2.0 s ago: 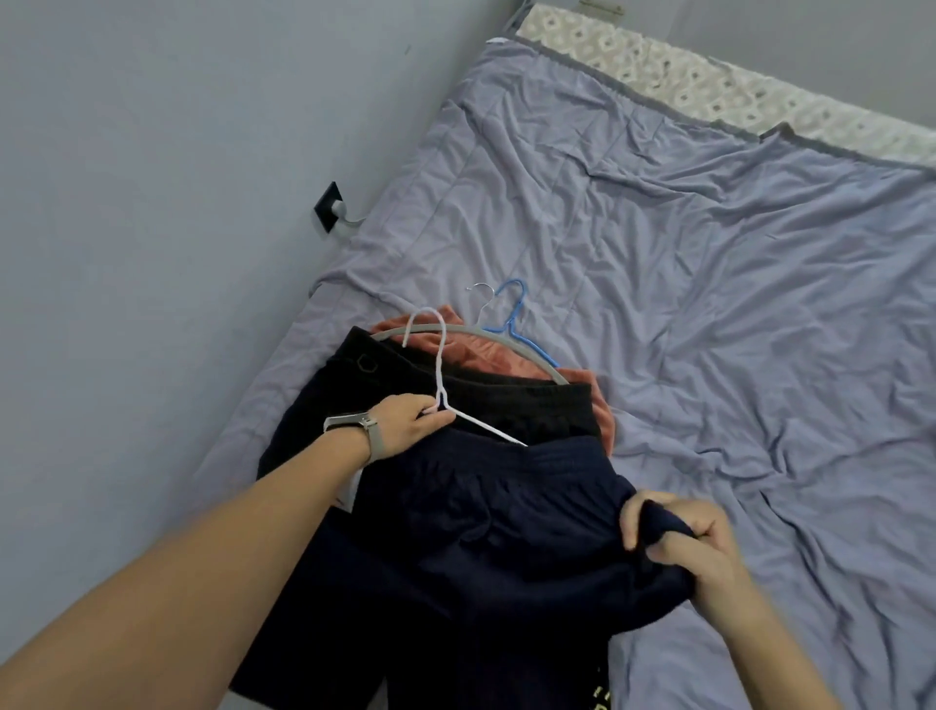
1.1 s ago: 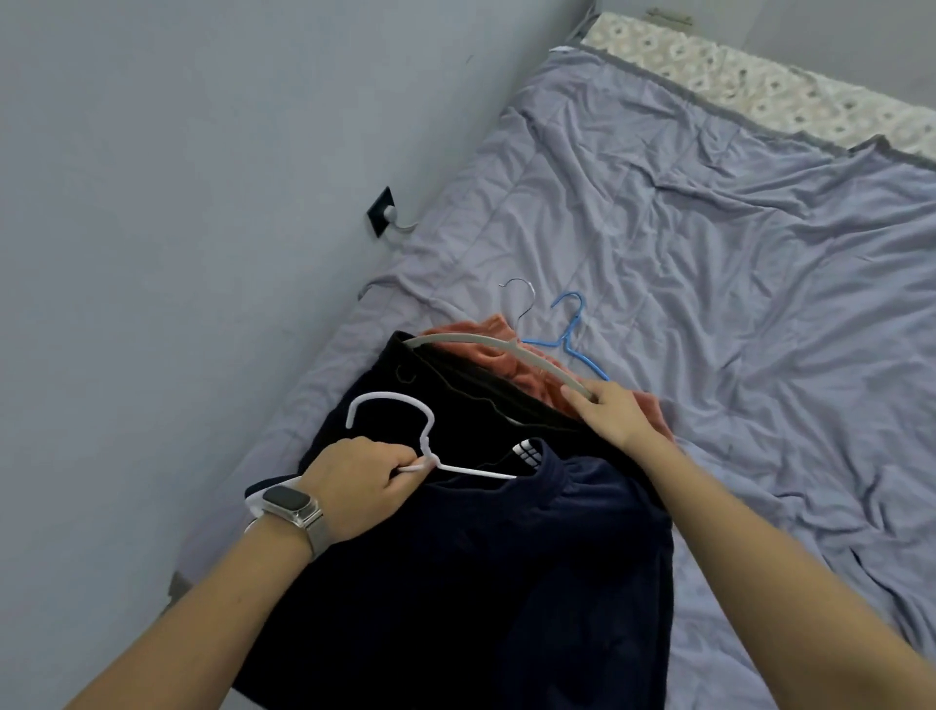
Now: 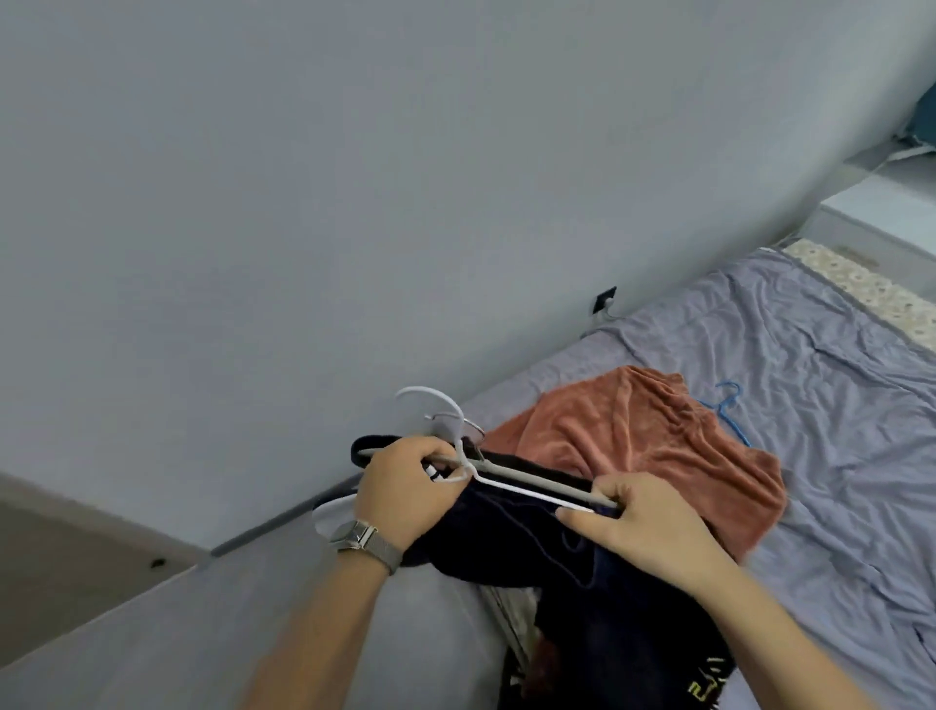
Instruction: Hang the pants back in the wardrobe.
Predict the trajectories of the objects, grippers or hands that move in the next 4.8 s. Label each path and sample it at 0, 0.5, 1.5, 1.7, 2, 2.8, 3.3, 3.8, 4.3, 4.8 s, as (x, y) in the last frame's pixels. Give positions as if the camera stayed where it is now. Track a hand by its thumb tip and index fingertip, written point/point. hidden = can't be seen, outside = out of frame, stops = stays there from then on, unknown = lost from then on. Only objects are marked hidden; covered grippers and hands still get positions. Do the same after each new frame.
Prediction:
navy pants on white hanger: (526, 556) outside hidden hidden hidden hidden hidden hidden hidden hidden
black pants on grey hanger: (643, 644) outside hidden hidden hidden hidden hidden hidden hidden hidden
left hand: (465, 467)/(456, 478) outside unknown
right hand: (558, 510)/(619, 525) outside unknown

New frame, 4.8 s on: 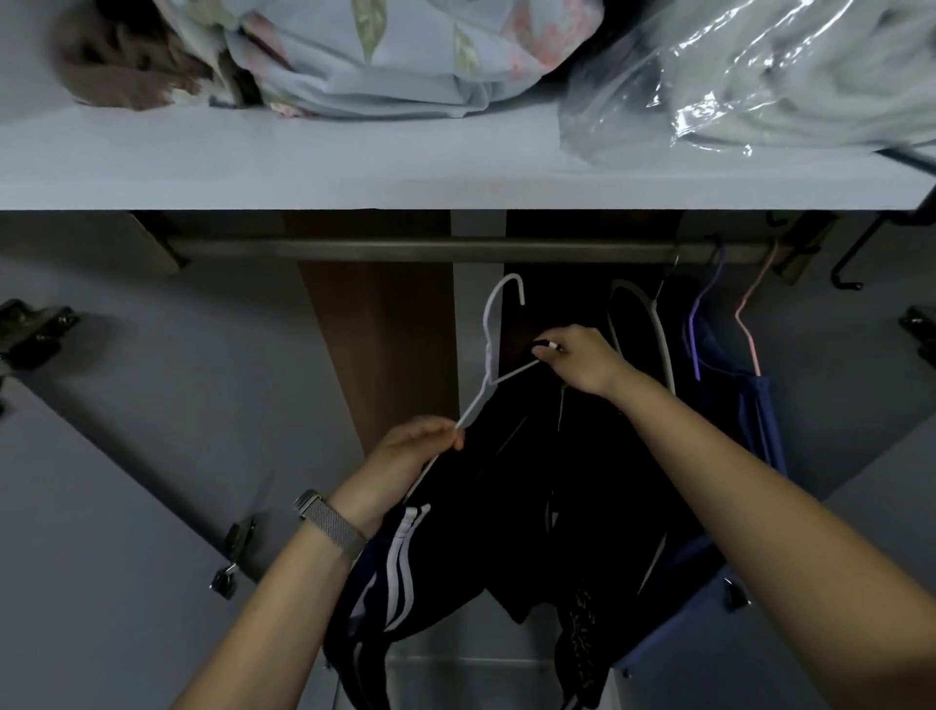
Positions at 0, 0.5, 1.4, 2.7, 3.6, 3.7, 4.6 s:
navy pants on white hanger: (461, 520) (488, 554) (579, 472) (546, 486) stops
left hand: (455, 429)/(462, 447) (515, 410)/(516, 423) (494, 436)/(508, 422) outside unknown
right hand: (534, 347)/(529, 350) (475, 493)/(481, 459) (611, 367)/(640, 408) outside unknown

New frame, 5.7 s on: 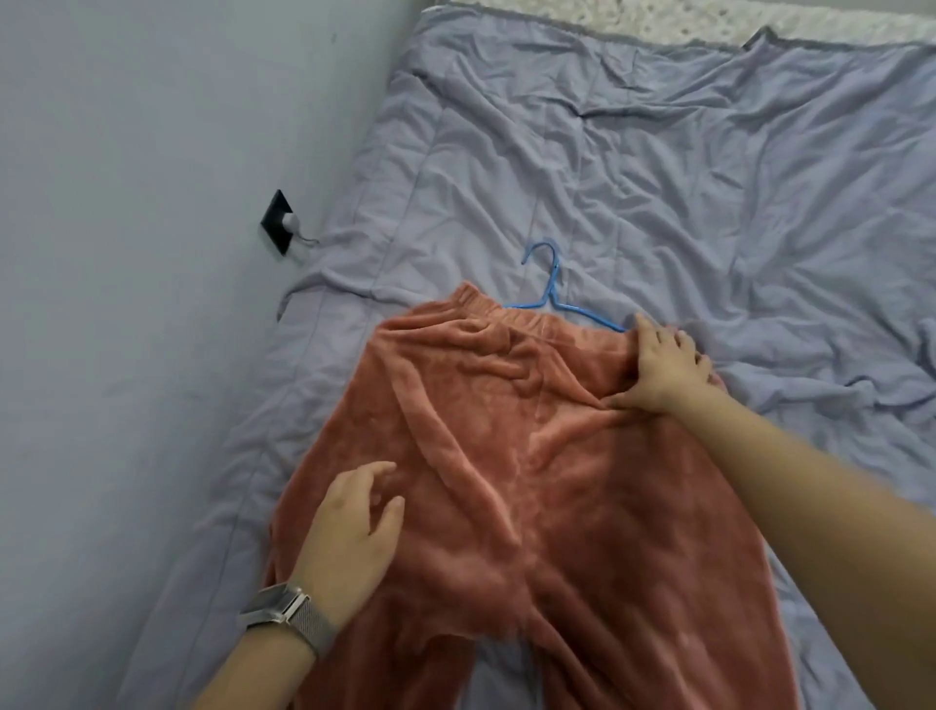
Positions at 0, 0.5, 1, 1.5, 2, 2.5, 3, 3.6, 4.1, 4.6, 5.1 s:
rust fleece pants on blue hanger: (526, 512) (539, 561) hidden hidden hidden hidden hidden hidden hidden hidden hidden
left hand: (399, 499)/(401, 463) (449, 499)/(452, 458) unknown
right hand: (600, 405)/(636, 321) (677, 460)/(675, 477) unknown

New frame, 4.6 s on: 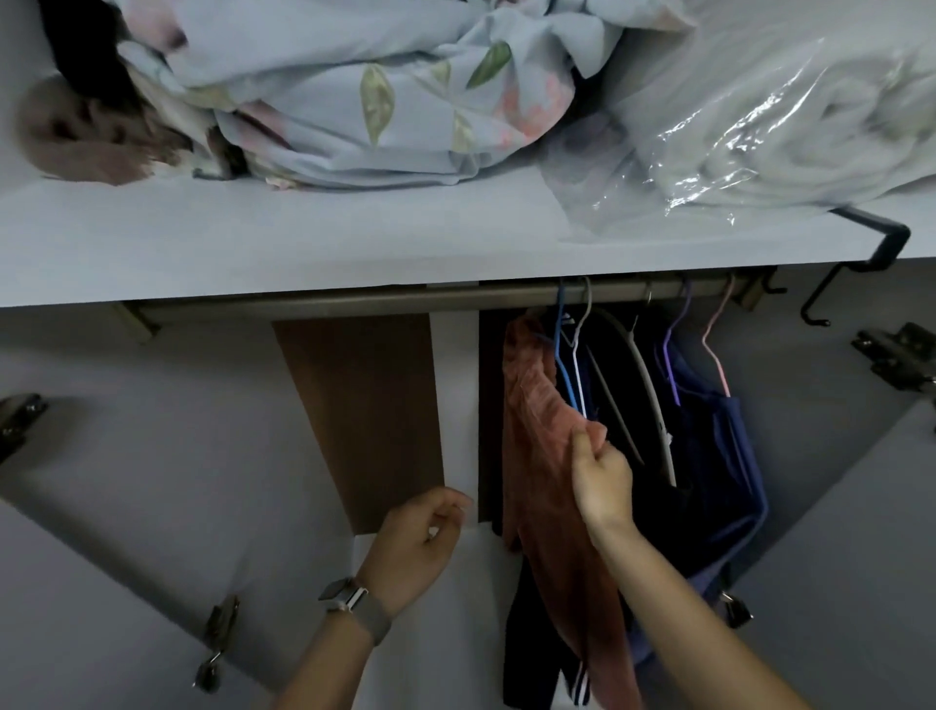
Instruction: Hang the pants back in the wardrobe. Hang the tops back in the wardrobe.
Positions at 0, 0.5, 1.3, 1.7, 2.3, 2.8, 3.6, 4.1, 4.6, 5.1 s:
rust fleece pants on blue hanger: (556, 505) (517, 508) (481, 462) stops
left hand: (460, 511)/(478, 506) (466, 512)/(485, 504) outside unknown
right hand: (581, 423)/(562, 449) (539, 456)/(562, 449) outside unknown

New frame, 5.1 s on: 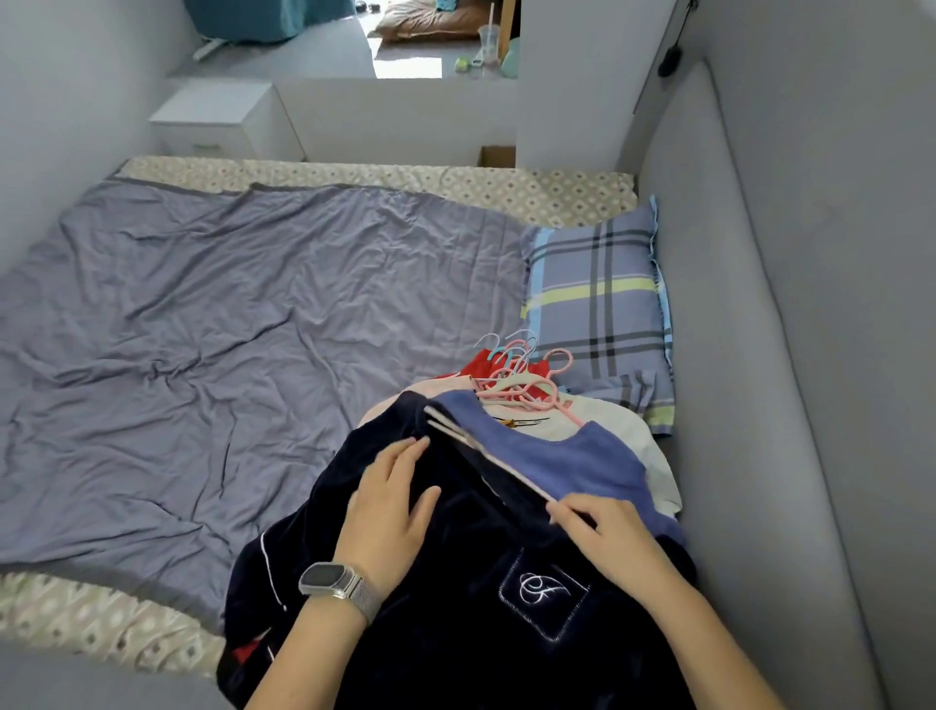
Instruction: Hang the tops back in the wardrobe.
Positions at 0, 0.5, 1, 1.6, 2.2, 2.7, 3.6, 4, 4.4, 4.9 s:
navy velvet top with pocket: (468, 586) (482, 618) (475, 621) (473, 648) outside outside hidden hidden hidden hidden
blue top on pink hanger: (570, 461) (570, 461) (460, 460) (457, 543) outside outside hidden hidden hidden hidden
left hand: (437, 484)/(428, 441) (414, 498)/(395, 512) (401, 530)/(373, 539) (398, 525)/(379, 528) outside outside unknown
right hand: (549, 506)/(555, 532) (574, 483)/(576, 460) (540, 425)/(543, 434) (531, 563)/(553, 572) outside outside unknown

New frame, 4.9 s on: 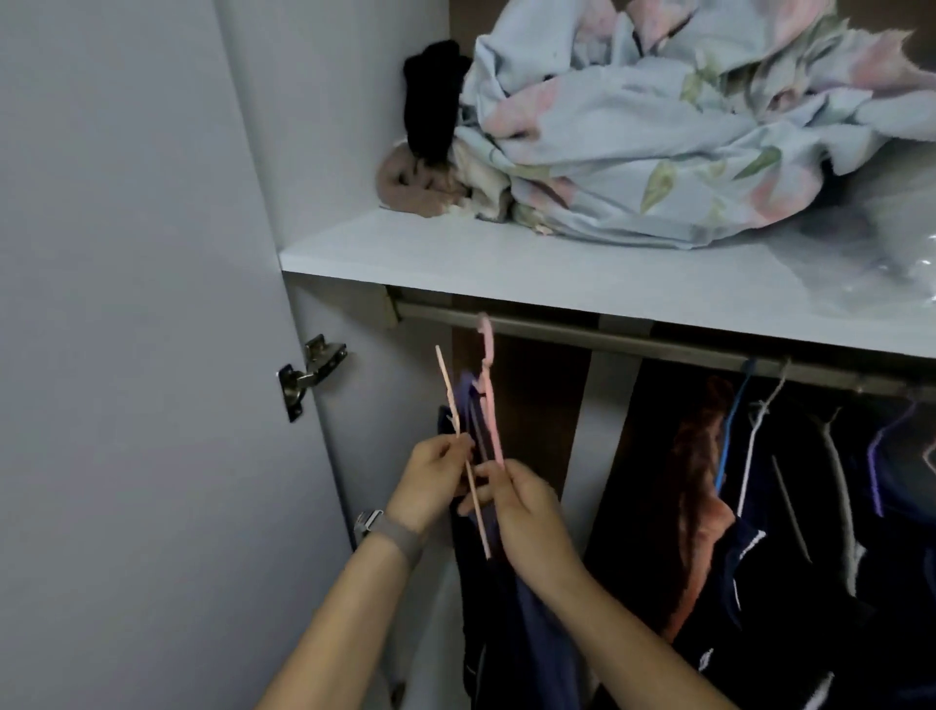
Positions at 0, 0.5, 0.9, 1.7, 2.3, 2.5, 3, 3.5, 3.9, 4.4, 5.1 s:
navy pants on white hanger: (731, 600) (731, 600) (731, 600) (731, 600) (731, 600) (731, 600) (793, 612) (866, 643) hidden hidden hidden
black pants on grey hanger: (804, 600) (804, 600) (804, 600) (804, 600) (804, 600) (804, 600) (877, 648) outside hidden hidden hidden
rust fleece pants on blue hanger: (699, 527) (699, 527) (699, 527) (699, 527) (699, 527) (699, 527) (732, 584) (811, 587) (773, 563) hidden hidden
navy velvet top with pocket: (471, 586) (433, 521) (403, 502) (404, 538) (385, 508) (385, 508) (385, 508) (385, 508) (385, 508) (385, 508) hidden
blue top on pink hanger: (534, 615) (512, 536) (499, 532) (478, 553) (434, 498) (434, 498) (434, 498) (434, 498) (441, 496) (436, 501) hidden
left hand: (467, 437)/(480, 457) (426, 365)/(445, 363) (430, 357)/(424, 367) (404, 443)/(418, 420) (502, 441)/(514, 422) (631, 481)/(640, 469) (757, 505)/(739, 446) (790, 510)/(776, 472) (496, 540)/(465, 495) outside unknown
right hand: (489, 467)/(467, 482) (497, 394)/(478, 400) (503, 407)/(486, 414) (441, 398)/(435, 403) (557, 428)/(545, 414) (725, 472)/(714, 450) (892, 525)/(894, 533) (910, 544)/(924, 513) (570, 526)/(565, 505) (330, 698)/(321, 668) unknown

